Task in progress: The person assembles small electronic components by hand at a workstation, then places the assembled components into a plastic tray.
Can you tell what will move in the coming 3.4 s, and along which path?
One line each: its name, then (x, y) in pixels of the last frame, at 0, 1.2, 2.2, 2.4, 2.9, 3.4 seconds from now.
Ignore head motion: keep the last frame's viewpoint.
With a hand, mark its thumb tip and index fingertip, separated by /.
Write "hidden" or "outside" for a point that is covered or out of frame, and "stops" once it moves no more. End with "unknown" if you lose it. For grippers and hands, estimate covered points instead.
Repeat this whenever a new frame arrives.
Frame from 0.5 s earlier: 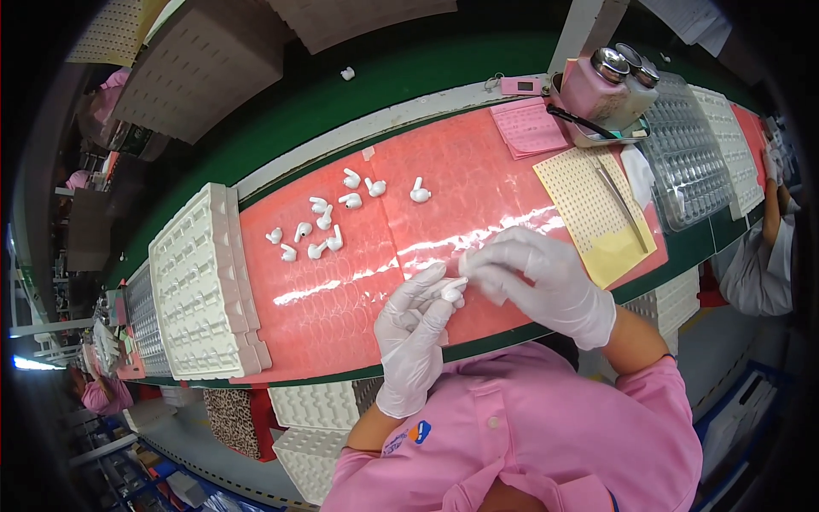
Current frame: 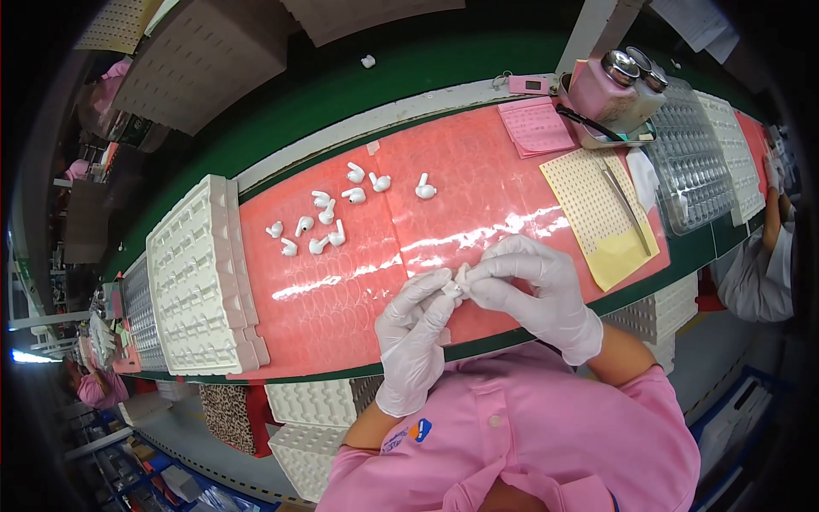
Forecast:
white wireless earbud: (453, 291) (460, 293) (459, 299) (462, 305) (460, 287) (276, 255)
small white wiping cloth: (465, 278) (472, 302) (478, 311) (485, 313) (482, 285) (481, 293)
left hand: (449, 301)/(444, 269) (460, 312)/(454, 274) (461, 309)/(448, 272) (457, 309)/(445, 274) (449, 292)/(454, 268) (273, 275)/(263, 251)
right hand: (475, 295)/(467, 279) (477, 296)/(471, 285) (482, 294)/(473, 284) (478, 294)/(468, 283) (489, 291)/(482, 267) (490, 286)/(483, 278)

